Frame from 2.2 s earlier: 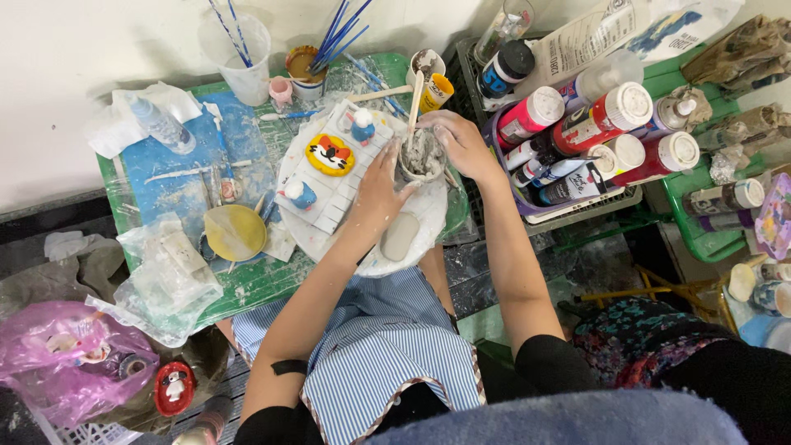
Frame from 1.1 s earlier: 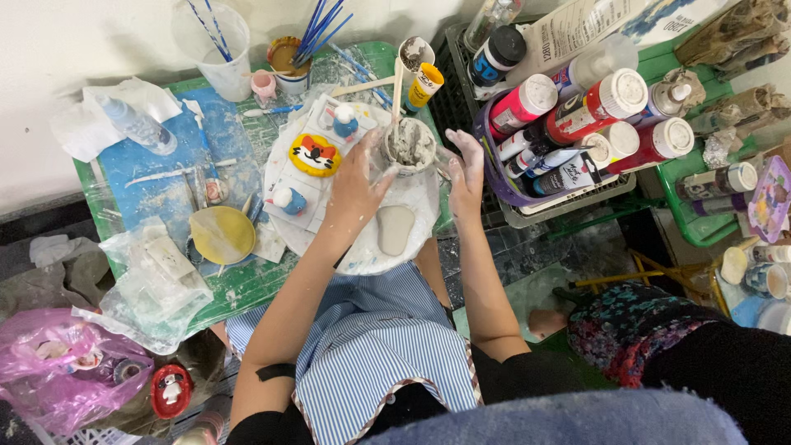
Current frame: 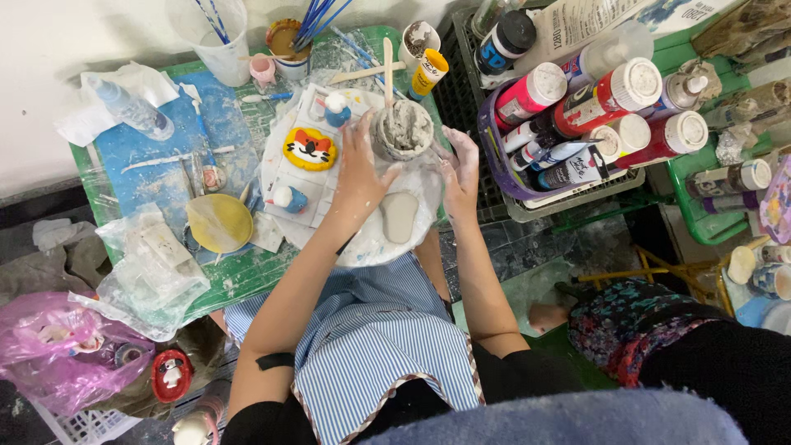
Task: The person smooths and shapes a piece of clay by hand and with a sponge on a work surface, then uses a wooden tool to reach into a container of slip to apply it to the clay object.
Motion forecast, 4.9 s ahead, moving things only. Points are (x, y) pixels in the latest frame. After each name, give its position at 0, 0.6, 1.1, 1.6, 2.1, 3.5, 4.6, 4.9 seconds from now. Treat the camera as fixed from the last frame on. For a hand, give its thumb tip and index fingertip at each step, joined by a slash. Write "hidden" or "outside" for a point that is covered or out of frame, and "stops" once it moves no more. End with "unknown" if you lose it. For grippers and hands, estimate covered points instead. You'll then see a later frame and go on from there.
left hand: (403, 170)/(369, 112) (396, 182)/(369, 124) (394, 183)/(371, 128) (397, 191)/(375, 137) (396, 198)/(374, 145) (411, 262)/(386, 198) (398, 272)/(358, 222) (407, 277)/(370, 222)
right hand: (444, 162)/(456, 134) (427, 176)/(447, 134) (407, 187)/(426, 144) (449, 153)/(463, 113) (442, 153)/(455, 113) (426, 212)/(421, 190) (411, 240)/(419, 199) (415, 234)/(418, 201)

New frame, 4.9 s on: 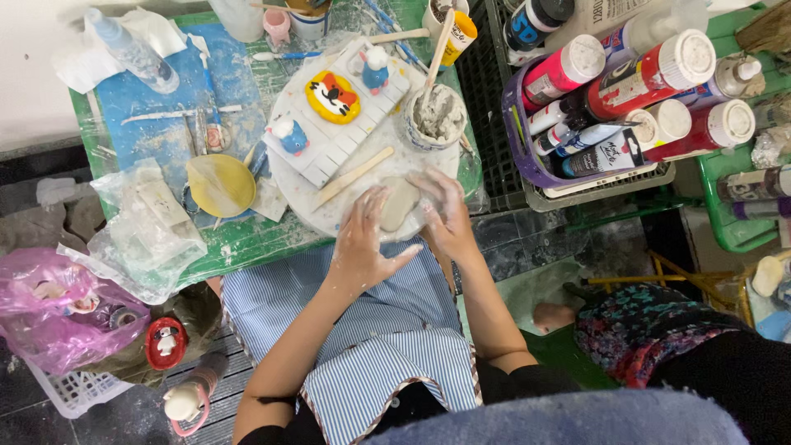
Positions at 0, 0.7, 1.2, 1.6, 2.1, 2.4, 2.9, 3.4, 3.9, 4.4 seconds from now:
left hand: (416, 251)/(383, 190) (410, 247)/(379, 189) (411, 245)/(382, 186) (419, 197)/(394, 129) (436, 174)/(416, 103) (433, 171)/(412, 106) (432, 170)/(413, 111) stops
right hand: (428, 209)/(434, 174) (432, 220)/(428, 196) (444, 212)/(443, 193) (480, 141)/(501, 107) (470, 170)/(491, 139) (483, 155)/(506, 124) (463, 166)/(485, 130) (485, 157)/(511, 120) (487, 148)/(506, 116) (486, 154)/(505, 123)

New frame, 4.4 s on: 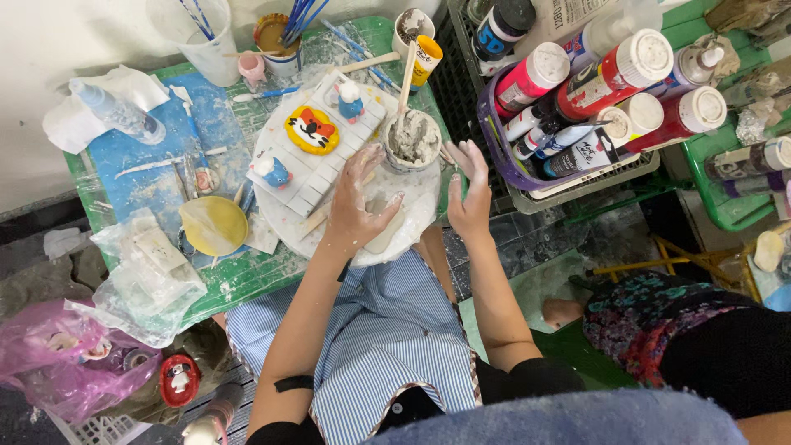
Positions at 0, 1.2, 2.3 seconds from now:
wooden slip stirring stick: (407, 78) (407, 78) (415, 102)
left hand: (401, 199)/(370, 146) (401, 201)/(370, 148) (420, 189)/(380, 119)
right hand: (456, 173)/(471, 141) (452, 180)/(462, 152) (413, 105)/(417, 98)

